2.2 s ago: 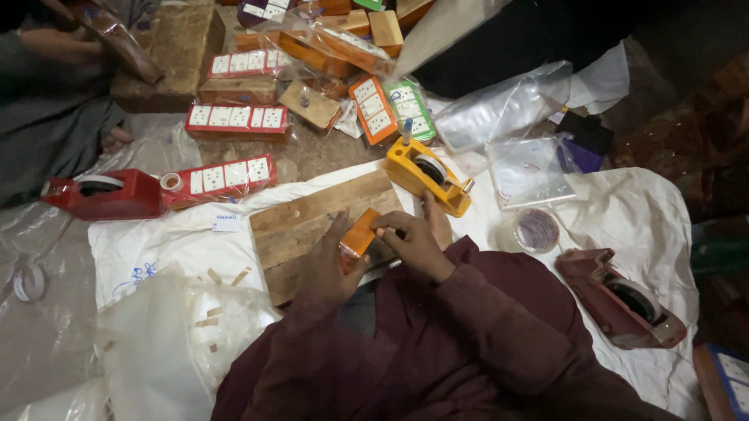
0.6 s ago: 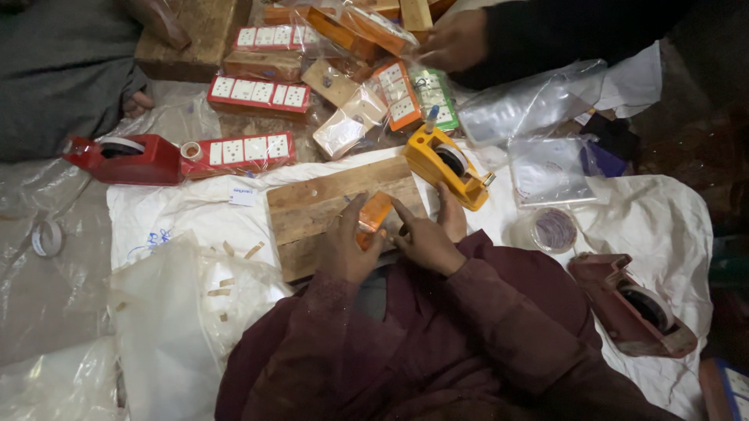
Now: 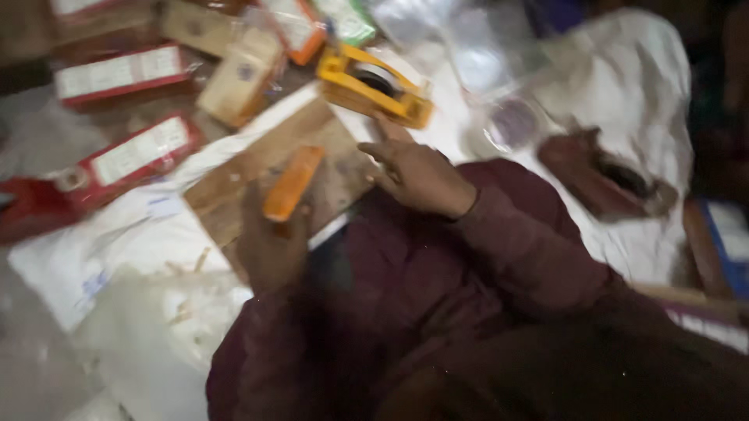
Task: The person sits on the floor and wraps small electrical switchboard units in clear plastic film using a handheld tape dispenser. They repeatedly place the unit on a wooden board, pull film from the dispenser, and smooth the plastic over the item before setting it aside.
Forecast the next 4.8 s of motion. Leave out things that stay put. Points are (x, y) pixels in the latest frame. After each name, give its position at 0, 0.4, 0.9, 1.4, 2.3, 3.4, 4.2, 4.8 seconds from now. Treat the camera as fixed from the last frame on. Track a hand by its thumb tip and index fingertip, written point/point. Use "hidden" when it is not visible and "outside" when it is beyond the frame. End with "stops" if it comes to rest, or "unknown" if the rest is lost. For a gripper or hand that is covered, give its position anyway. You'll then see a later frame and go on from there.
orange plastic-wrapped switchboard: (293, 184) (307, 171) (287, 157) (288, 178) (302, 185) (292, 199) (299, 191) (310, 183)
small screwdriver: hidden hidden (691, 382) (578, 337) (266, 212) hidden hidden hidden
left hand: (304, 208)/(251, 184) (307, 212)/(262, 181) (292, 207)/(244, 171) (292, 221)/(252, 192) (287, 214)/(266, 175) (288, 210)/(270, 168) (297, 210)/(277, 170) (299, 210)/(282, 174)
right hand: (376, 180)/(365, 148) (502, 252)/(494, 214) (716, 334)/(713, 316) (668, 346)/(666, 336) (312, 181)/(301, 183) (285, 190)/(287, 192) (293, 194)/(298, 192) (322, 186)/(315, 183)

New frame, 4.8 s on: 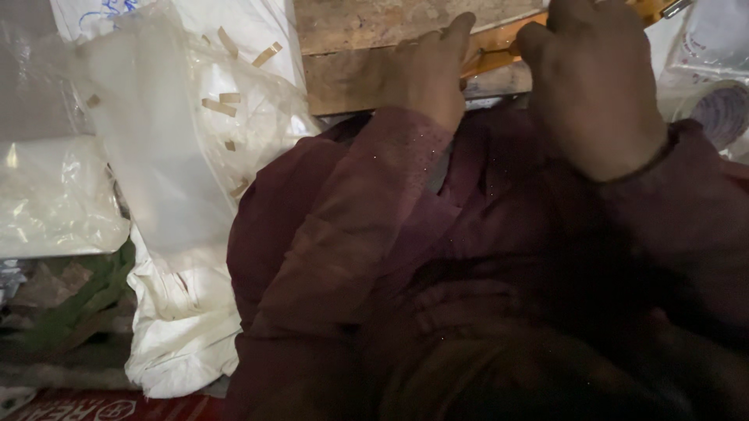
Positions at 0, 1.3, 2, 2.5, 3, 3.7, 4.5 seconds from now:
orange plastic-wrapped switchboard: (491, 49) (511, 45) (513, 47) (513, 48) (514, 49) (511, 52) (511, 59)
small screwdriver: hidden (547, 60) (530, 75) (524, 75) (511, 71) (537, 65) (496, 109)
short blue wire: hidden (487, 49) (486, 51) (486, 52) (490, 53) (504, 47) (479, 80)
left hand: (449, 77)/(465, 12) (462, 83)/(472, 27) (458, 81)/(473, 25) (462, 81)/(475, 29) (469, 83)/(475, 29) (462, 83)/(472, 29) (460, 88)/(474, 34)
right hand: (547, 65)/(543, 56) (570, 81)/(571, 63) (543, 86)/(539, 81) (534, 88)/(528, 94) (509, 84)/(521, 95) (535, 75)/(540, 91) (497, 117)/(504, 117)

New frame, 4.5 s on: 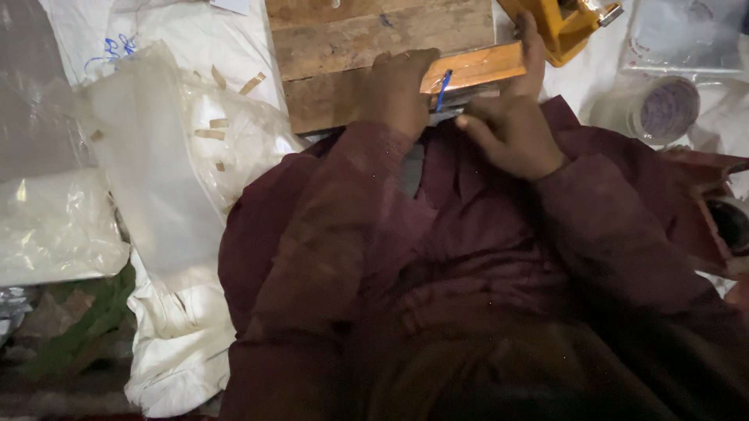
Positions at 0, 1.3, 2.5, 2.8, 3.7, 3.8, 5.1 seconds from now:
orange plastic-wrapped switchboard: (470, 68) (441, 82) (455, 61) (439, 69) (448, 78) (443, 73) (441, 78)
short blue wire: (444, 89) hidden hidden hidden (464, 73) (459, 70) (460, 77)
left hand: (428, 97)/(434, 48) (424, 107)/(418, 61) (426, 92)/(421, 47) (433, 89)/(429, 61) (431, 98)/(422, 57) (430, 98)/(421, 55) (428, 102)/(421, 62)
right hand: (460, 121)/(468, 121) (453, 85)/(454, 80) (453, 60)/(445, 39) (458, 65)/(455, 47) (474, 86)/(474, 68) (483, 85)/(473, 73) (474, 78)/(475, 73)

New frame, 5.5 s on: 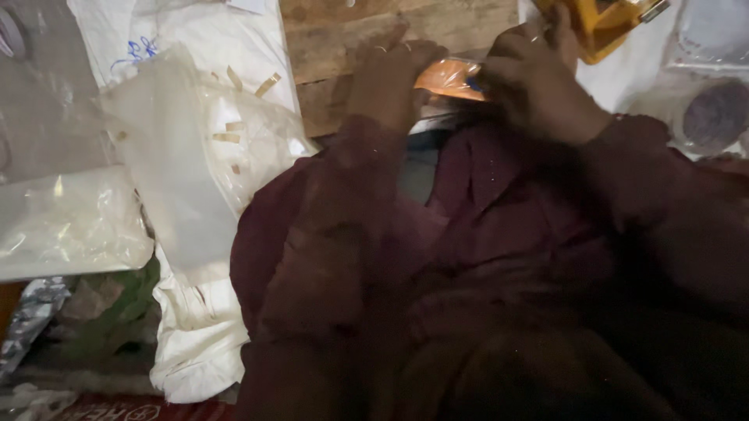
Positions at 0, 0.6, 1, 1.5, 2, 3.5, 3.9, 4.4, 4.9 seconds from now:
left hand: (428, 98)/(441, 51) (454, 85)/(455, 71) (463, 85)/(454, 80) (456, 86)/(449, 74) (446, 81)/(452, 75) (451, 102)/(459, 65) (452, 96)/(458, 61) (448, 89)/(454, 60) (447, 89)/(455, 64)
right hand: (486, 92)/(484, 85) (485, 91)/(486, 84) (487, 95)/(494, 88) (491, 93)/(494, 85) (486, 95)/(492, 89) (485, 102)/(482, 90) (489, 91)/(472, 79) (482, 98)/(470, 89) (471, 82)/(471, 76)

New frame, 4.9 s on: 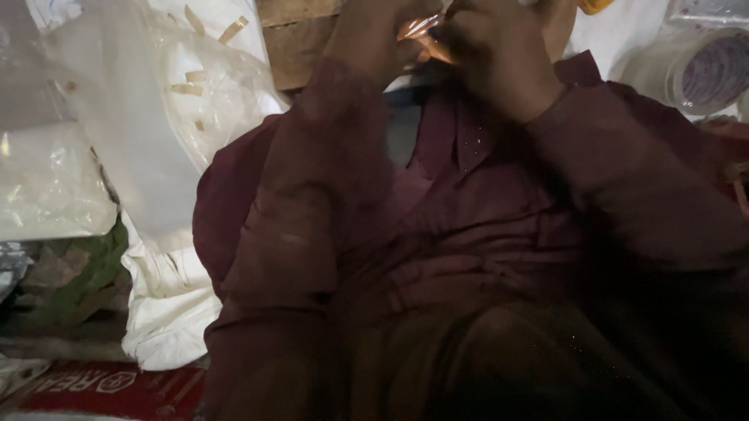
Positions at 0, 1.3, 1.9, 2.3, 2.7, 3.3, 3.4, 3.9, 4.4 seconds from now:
orange plastic-wrapped switchboard: (426, 37) (445, 47) (440, 41) (435, 42) (435, 42) (432, 46) (432, 48) (427, 45) (420, 39)
short blue wire: hidden (449, 29) (437, 34) (437, 25) (435, 37) (433, 45) (433, 46) (431, 41) (430, 36)
left hand: (424, 46)/(432, 18) (424, 38)/(425, 26) (423, 41)/(431, 2) (423, 37)/(423, 4) (422, 39)/(418, 9) (425, 37)/(423, 18) (425, 38)/(422, 15) (416, 41)/(422, 7) (413, 28)/(426, 1)
right hand: (449, 38)/(448, 30) (463, 42)/(456, 18) (457, 42)/(452, 27) (457, 39)/(454, 32) (455, 58)/(451, 51) (451, 53)/(449, 51) (449, 51)/(454, 46) (432, 44)/(432, 30) (437, 44)/(448, 36)

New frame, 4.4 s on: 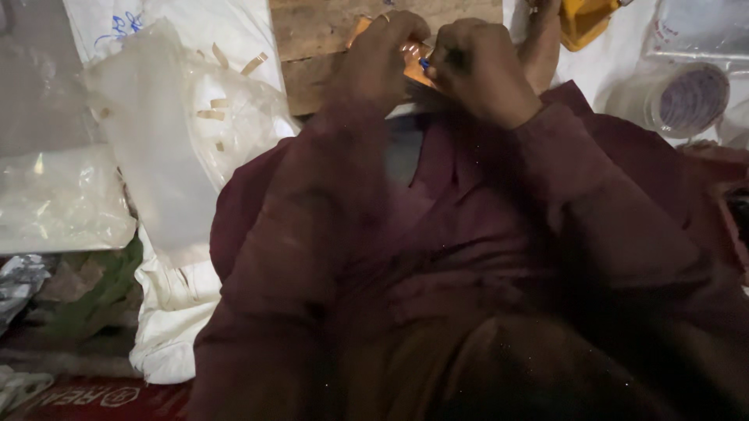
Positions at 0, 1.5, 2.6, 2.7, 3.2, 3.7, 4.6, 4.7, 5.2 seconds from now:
short blue wire: (425, 63) hidden (423, 76) (421, 78) (427, 74) (424, 76) (421, 76) (425, 72) (417, 67)
right hand: (431, 70)/(441, 63) (428, 82)/(433, 77) (433, 85)/(443, 81) (428, 83)/(438, 81) (435, 84)/(440, 62) (434, 85)/(446, 65) (419, 89)/(434, 64) (419, 85)/(433, 62) (416, 80)/(431, 64)

